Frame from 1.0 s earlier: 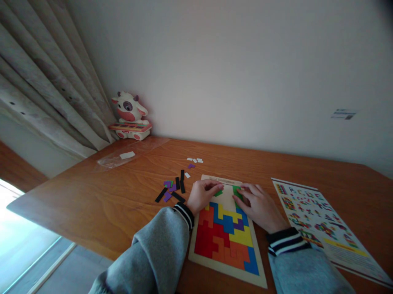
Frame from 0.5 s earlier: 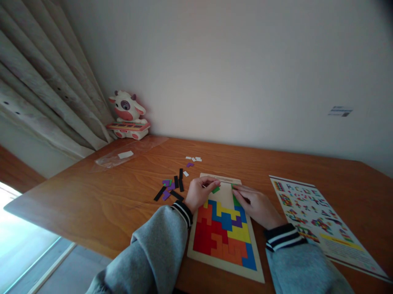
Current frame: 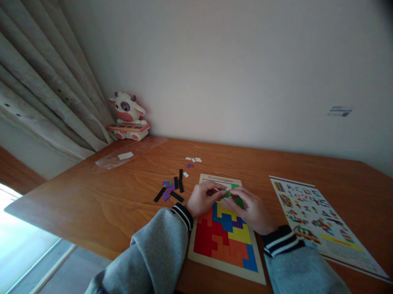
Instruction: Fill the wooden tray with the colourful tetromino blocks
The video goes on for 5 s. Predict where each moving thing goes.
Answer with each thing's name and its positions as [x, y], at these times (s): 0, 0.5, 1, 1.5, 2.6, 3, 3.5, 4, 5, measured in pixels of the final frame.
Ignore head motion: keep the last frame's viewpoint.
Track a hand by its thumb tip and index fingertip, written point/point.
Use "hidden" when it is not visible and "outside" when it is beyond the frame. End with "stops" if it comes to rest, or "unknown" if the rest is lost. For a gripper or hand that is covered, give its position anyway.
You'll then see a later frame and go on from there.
green square block: [227, 194] [234, 188] [233, 187] [235, 187] [246, 181] [249, 180] [247, 180] [240, 185] [207, 191]
black bar block: [177, 197] [177, 197] [177, 197] [177, 197] [179, 193] [178, 192] hidden hidden [200, 203]
black bar block: [181, 186] [183, 186] [184, 185] [186, 185] [189, 191] [186, 190] [188, 189] hidden hidden
white zigzag block: [189, 158] [189, 158] [188, 158] hidden [179, 175] stops
white zigzag block: [197, 160] [197, 160] [198, 159] hidden [186, 180] stops
left hand: [227, 193]/[227, 190] [202, 178]/[201, 169] [204, 171]/[204, 163] [197, 170]/[197, 165] [185, 196]/[190, 192] [186, 193]/[190, 190] [185, 191]/[190, 191] [190, 186]/[195, 183] [202, 195]/[205, 193]
right hand: [229, 199]/[227, 195] [233, 192]/[232, 191] [234, 190]/[233, 190] [235, 190]/[234, 190] [245, 182]/[244, 185] [250, 181]/[248, 184] [248, 181]/[245, 184] [239, 187]/[238, 186] [206, 199]/[204, 196]

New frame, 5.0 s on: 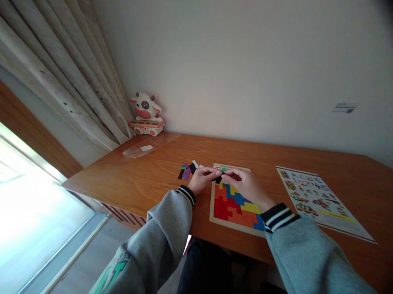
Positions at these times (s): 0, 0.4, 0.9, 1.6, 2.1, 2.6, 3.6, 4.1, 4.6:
black bar block: [219, 179] [218, 179] [223, 171] [231, 172] [233, 172] [234, 170] [239, 175] [239, 166] [240, 172]
black bar block: hidden [214, 179] [222, 173] [227, 172] [229, 172] [231, 170] [233, 172] [230, 169] [227, 172]
left hand: [221, 174]/[221, 174] [219, 173]/[220, 174] [225, 178]/[224, 172] [228, 176]/[228, 174] [229, 175]/[231, 172] [230, 172]/[231, 170] [230, 174]/[228, 173] [226, 168]/[226, 168] [224, 173]/[226, 173]
right hand: [224, 176]/[222, 176] [224, 176]/[221, 175] [225, 172]/[224, 171] [232, 173]/[230, 172] [236, 173]/[235, 170] [238, 171]/[237, 170] [238, 175]/[232, 170] [243, 171]/[238, 164] [243, 174]/[239, 171]

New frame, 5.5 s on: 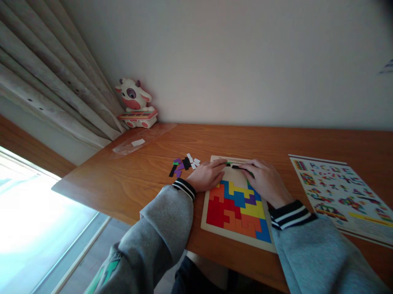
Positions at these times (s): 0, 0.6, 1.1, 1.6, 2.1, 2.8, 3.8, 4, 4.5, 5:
left hand: [223, 174]/[228, 167] [222, 174]/[225, 164] [222, 174]/[225, 165] [221, 174]/[225, 164] [221, 173]/[225, 163] [216, 163]/[220, 162] [219, 165]/[224, 163] [220, 165]/[224, 164] [217, 164]/[223, 162] [219, 161]/[222, 160]
right hand: [244, 170]/[239, 167] [238, 172]/[235, 165] [245, 170]/[243, 163] [250, 168]/[251, 160] [248, 169]/[243, 166] [247, 165]/[249, 162] [251, 169]/[246, 168] [251, 169]/[247, 167] [244, 171]/[235, 161] [242, 171]/[237, 162]

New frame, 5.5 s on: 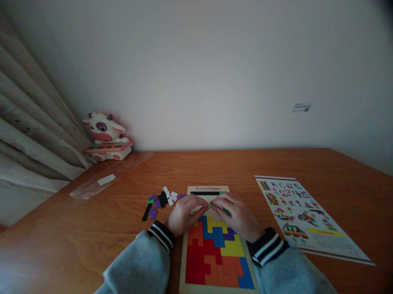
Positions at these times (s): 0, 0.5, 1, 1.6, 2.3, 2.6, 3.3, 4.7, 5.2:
green square block: [212, 205] [226, 185] [217, 195] [220, 193] [222, 194] [222, 194] [221, 195] [210, 198] [214, 199]
purple T-shaped block: [156, 206] [156, 206] [156, 206] [156, 206] [156, 206] [156, 206] [154, 204] [200, 204] [205, 206]
left hand: [207, 209]/[208, 205] [208, 212]/[213, 210] [194, 190]/[197, 191] [192, 188]/[191, 187] [190, 196]/[193, 192] [170, 206]/[170, 191] [158, 207]/[162, 196] [198, 200]/[197, 194] [203, 204]/[206, 203]
right hand: [214, 208]/[211, 204] [228, 189]/[226, 187] [222, 200]/[216, 195] [223, 199]/[219, 191] [226, 197]/[225, 193] [226, 197]/[226, 193] [226, 198]/[224, 195] [210, 205]/[212, 199] [210, 204]/[217, 202]

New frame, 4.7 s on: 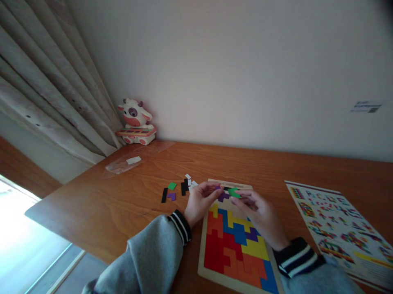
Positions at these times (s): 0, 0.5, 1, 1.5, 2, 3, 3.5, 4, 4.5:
green square block: [234, 193] [239, 194] [240, 193] [240, 194] [240, 196] [212, 195] stops
purple T-shaped block: [223, 196] [229, 199] [215, 193] [212, 199] [214, 202] [210, 204] stops
purple T-shaped block: hidden hidden [200, 192] [200, 196] [198, 191] [196, 183] [211, 188] [215, 198] [226, 191]
left hand: [222, 192]/[219, 186] [227, 197]/[228, 197] [214, 192]/[215, 191] [213, 199]/[215, 199] [213, 204]/[216, 204] [204, 183]/[202, 175] [215, 192]/[210, 190] [218, 203]/[214, 200] [211, 204]/[212, 189]
right hand: [234, 200]/[235, 194] [235, 198]/[241, 198] [243, 195]/[242, 196] [241, 196]/[240, 197] [242, 194]/[239, 196] [218, 203]/[212, 202] [221, 199]/[217, 186] [221, 201]/[216, 199] [231, 193]/[229, 192]

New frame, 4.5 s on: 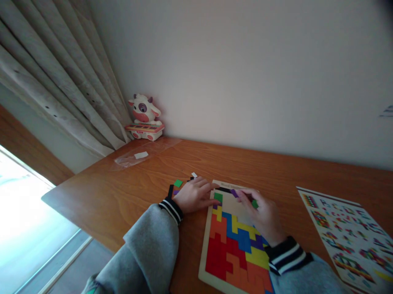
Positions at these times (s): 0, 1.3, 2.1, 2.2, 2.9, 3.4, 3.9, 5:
black bar block: hidden [189, 172] [232, 194] [230, 193] [224, 192] [224, 192] hidden hidden
black bar block: [193, 181] [193, 181] [193, 181] [193, 181] [194, 185] [192, 180] [242, 203] [246, 200]
purple T-shaped block: [235, 193] [255, 187] [249, 191] [249, 191] [249, 191] [250, 191] [256, 187] [255, 189]
left hand: [218, 204]/[219, 189] [187, 178]/[191, 175] [225, 205]/[231, 199] [225, 204]/[229, 199] [201, 191]/[201, 178] [197, 187]/[196, 175] [249, 215]/[239, 202] [242, 216]/[249, 208]
right hand: [239, 194]/[237, 193] [257, 189]/[253, 189] [253, 191]/[249, 189] [253, 191]/[250, 189] [253, 192]/[249, 189] [255, 191]/[252, 189] [262, 188]/[259, 185] [260, 188]/[256, 186]

